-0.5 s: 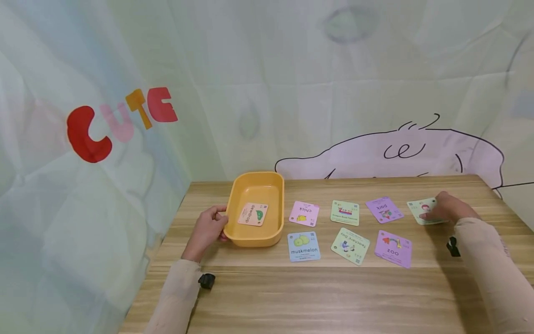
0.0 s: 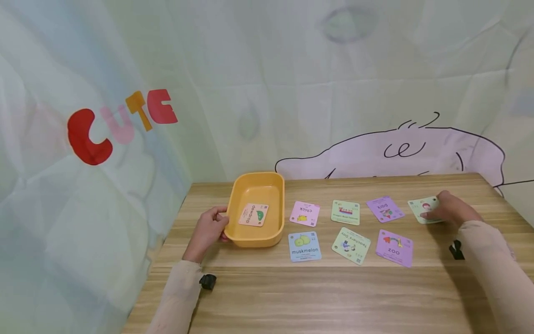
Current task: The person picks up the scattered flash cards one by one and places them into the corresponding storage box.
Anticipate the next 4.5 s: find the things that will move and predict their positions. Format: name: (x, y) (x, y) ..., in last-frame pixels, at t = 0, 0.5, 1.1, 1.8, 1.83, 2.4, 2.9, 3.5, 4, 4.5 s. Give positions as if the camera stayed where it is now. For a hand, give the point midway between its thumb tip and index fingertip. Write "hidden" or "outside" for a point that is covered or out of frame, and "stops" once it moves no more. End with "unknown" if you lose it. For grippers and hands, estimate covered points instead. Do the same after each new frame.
light green flash card with red-haired figure: hidden hidden (427, 208) (427, 208) (427, 208) (428, 206) (428, 205) (426, 203) (422, 198) (415, 193)

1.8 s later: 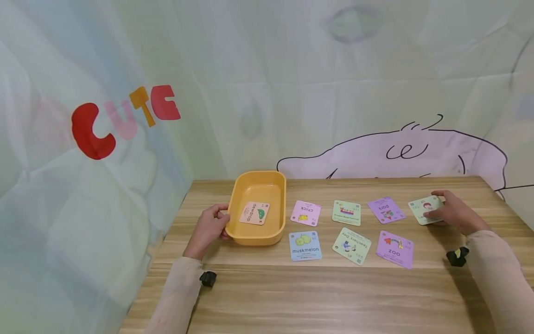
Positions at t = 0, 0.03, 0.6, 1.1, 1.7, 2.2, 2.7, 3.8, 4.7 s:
light green flash card with red-haired figure: (428, 210) (428, 210) (429, 208) (429, 207) (428, 205) (423, 200) (417, 194) (393, 184) (371, 182)
right hand: (417, 203) (417, 203) (419, 203) (419, 201) (417, 198) (412, 193) (406, 187) (382, 175) (359, 173)

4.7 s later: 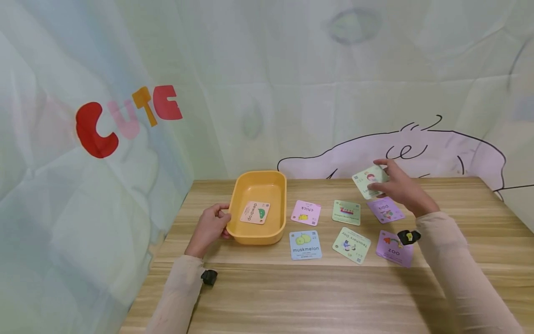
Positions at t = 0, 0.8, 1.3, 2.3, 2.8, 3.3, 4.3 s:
light green flash card with red-haired figure: (370, 182) (351, 183) (339, 185) (315, 189) (303, 192) (293, 195) (275, 201)
right hand: (359, 173) (340, 175) (328, 177) (305, 181) (292, 185) (282, 186) (264, 193)

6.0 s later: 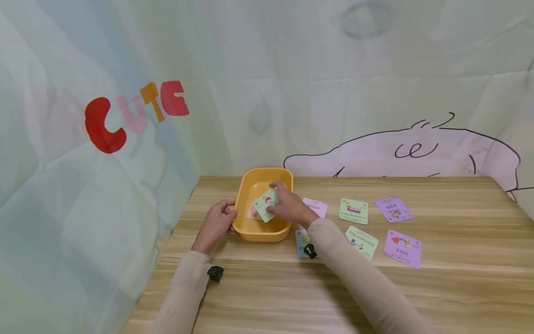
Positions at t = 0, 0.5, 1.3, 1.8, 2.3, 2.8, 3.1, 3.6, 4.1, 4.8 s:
light green flash card with red-haired figure: (268, 205) (268, 205) (270, 205) (270, 206) (262, 219) (258, 222) stops
right hand: (258, 196) (258, 196) (258, 197) (258, 197) (258, 198) (258, 198) (258, 199) (257, 200) (257, 200) (267, 203)

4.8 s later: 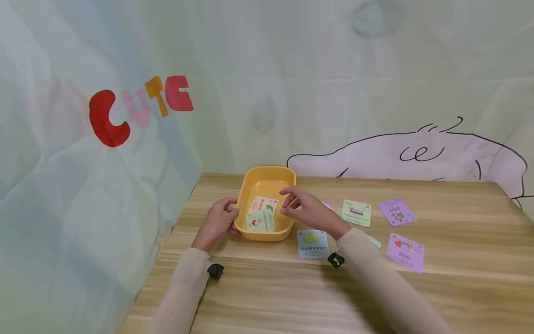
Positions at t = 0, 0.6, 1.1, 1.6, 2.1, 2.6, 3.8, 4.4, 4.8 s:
right hand: (270, 203) (315, 213) (353, 222) (388, 232) (396, 237) (392, 246) stops

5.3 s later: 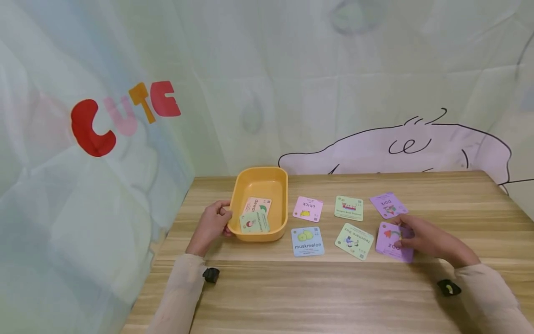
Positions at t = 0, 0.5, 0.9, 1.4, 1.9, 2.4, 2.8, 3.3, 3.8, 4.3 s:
purple zoo flash card: (395, 241) (395, 241) (397, 236) (392, 228) (384, 220) (367, 215) (347, 211) (326, 209) (311, 205) (296, 206)
right hand: (379, 235) (378, 232) (381, 225) (377, 220) (370, 214) (355, 211) (336, 207) (316, 205) (301, 203) (287, 203)

